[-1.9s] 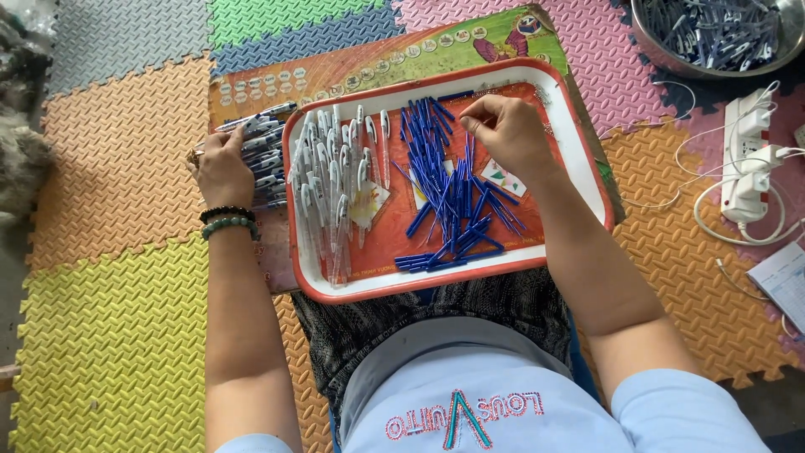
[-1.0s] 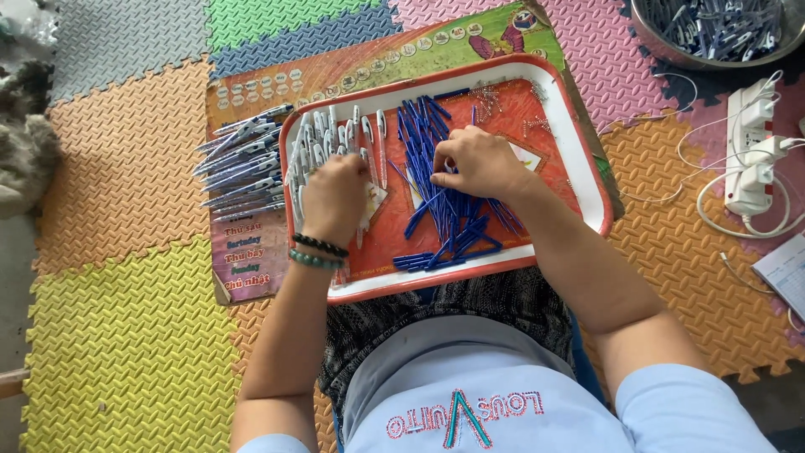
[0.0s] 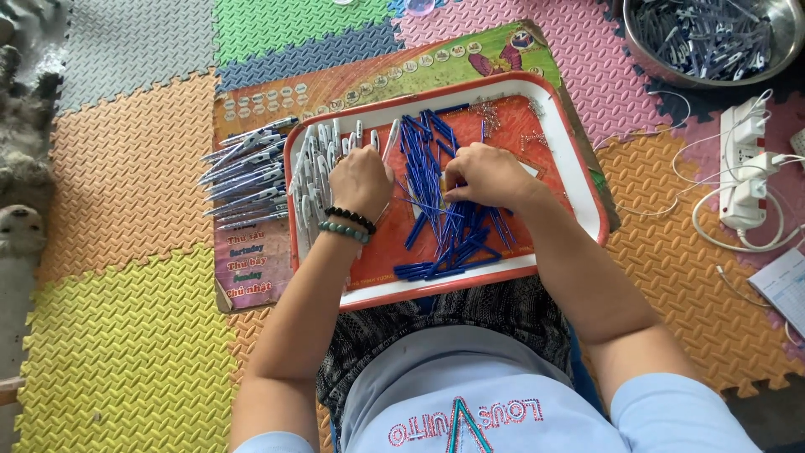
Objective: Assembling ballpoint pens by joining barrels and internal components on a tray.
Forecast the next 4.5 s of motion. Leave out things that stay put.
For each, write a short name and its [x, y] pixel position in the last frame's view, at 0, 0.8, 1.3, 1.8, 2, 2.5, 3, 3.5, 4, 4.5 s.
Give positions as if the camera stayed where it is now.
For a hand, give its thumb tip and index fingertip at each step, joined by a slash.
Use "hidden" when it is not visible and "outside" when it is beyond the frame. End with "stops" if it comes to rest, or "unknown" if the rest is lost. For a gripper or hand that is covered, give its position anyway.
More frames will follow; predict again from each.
clear pen barrel with white clip: [391, 138] [432, 163] [429, 165] [430, 167] [429, 167] [428, 165] [402, 144] [397, 144] [412, 157] [430, 168]
thin blue ink refill: hidden hidden hidden hidden hidden hidden [445, 214] [460, 174] [465, 120] [469, 105]
small metal spring: hidden [459, 124] [452, 138] [449, 143] [446, 143] [444, 140] hidden hidden hidden hidden
left hand: [387, 170]/[374, 170] [425, 188]/[431, 168] [415, 191]/[428, 169] [411, 192]/[424, 166] [411, 193]/[424, 165] [411, 193]/[422, 164] [401, 171]/[401, 140] [397, 170]/[398, 140] [411, 181]/[418, 156] [418, 196]/[434, 170]
right hand: [448, 202]/[454, 193] [458, 126]/[462, 119] [454, 141]/[455, 133] [449, 140]/[448, 133] [446, 144]/[446, 134] [446, 144]/[441, 125] [452, 210]/[444, 190] [462, 154]/[465, 153] [468, 114]/[464, 110] [476, 91]/[492, 68]

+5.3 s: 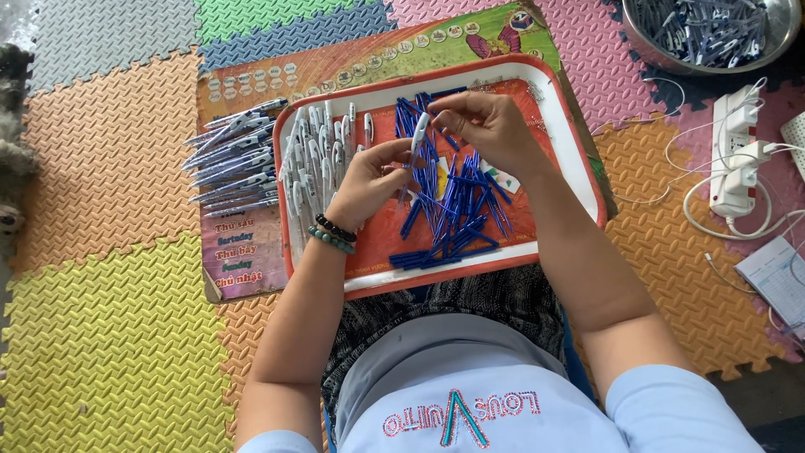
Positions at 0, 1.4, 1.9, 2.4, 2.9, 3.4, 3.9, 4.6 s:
clear pen barrel with white clip: [416, 143] [429, 153] [431, 152] [432, 151] [432, 150] [432, 149] [428, 139] [424, 133]
blue plastic pen plunger: hidden [463, 98] [458, 104] [453, 107] [450, 109] [448, 108] [445, 108] [441, 112]
left hand: [409, 175]/[419, 141] [425, 175]/[437, 153] [424, 176]/[435, 152] [424, 174]/[437, 152] [424, 174]/[439, 152] [424, 174]/[437, 151] [414, 168]/[423, 138] [408, 163]/[421, 135]
right hand: [438, 112]/[431, 107] [457, 97]/[461, 80] [452, 99]/[456, 86] [446, 109]/[460, 86] [446, 111]/[452, 90] [448, 106]/[453, 90] [454, 91]/[455, 87] [446, 102]/[443, 106]

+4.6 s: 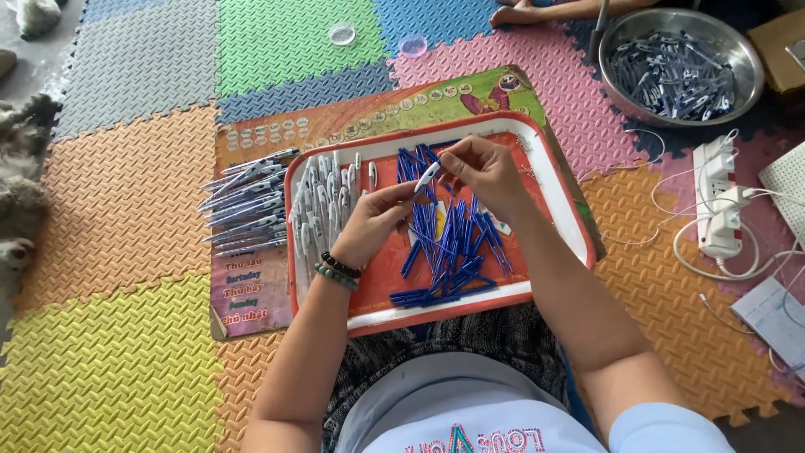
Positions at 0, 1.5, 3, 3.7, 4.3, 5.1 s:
clear pen barrel with white clip: [424, 180] [293, 150] [263, 157] stops
clear pen barrel with white clip: hidden [361, 214] [362, 210] [397, 181] [410, 183] [423, 192]
left hand: [409, 207]/[421, 182] [292, 163]/[305, 144] [369, 225]/[348, 214] [407, 193]/[396, 197] [416, 192]/[409, 173] [422, 195]/[429, 175]
right hand: [444, 154]/[441, 158] [446, 154]/[444, 148] [432, 189]/[436, 187] [444, 180]/[446, 180] [453, 167]/[442, 160] [431, 156]/[436, 149]

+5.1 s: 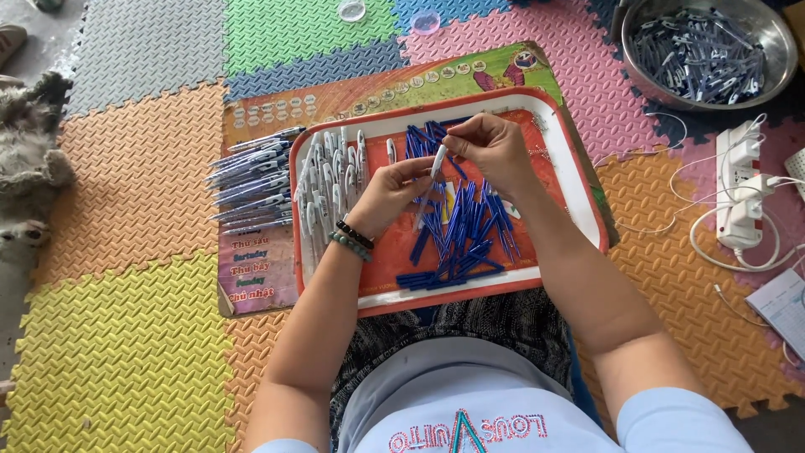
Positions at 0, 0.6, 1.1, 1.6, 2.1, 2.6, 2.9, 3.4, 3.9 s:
clear pen barrel with white clip: [433, 176] [396, 150] [392, 151] [402, 156] [403, 151] [414, 147] [413, 149] [412, 147] [430, 170]
thin blue ink refill: hidden hidden [420, 205] [431, 184] [454, 152] [466, 128] [471, 124] [471, 129] [483, 119]
left hand: [432, 179]/[439, 159] [394, 151]/[397, 130] [391, 149]/[395, 129] [423, 171]/[417, 148] [422, 167]/[417, 150] [407, 142]/[420, 161] [405, 157]/[414, 149] [409, 155]/[413, 142] [429, 175]/[435, 159]
right hand: [442, 139]/[448, 132] [418, 199]/[416, 187] [420, 209]/[428, 204] [427, 181]/[427, 174] [441, 160]/[448, 144] [463, 126]/[467, 125] [464, 125]/[469, 122] [475, 116]/[485, 92] [496, 99]/[507, 80]

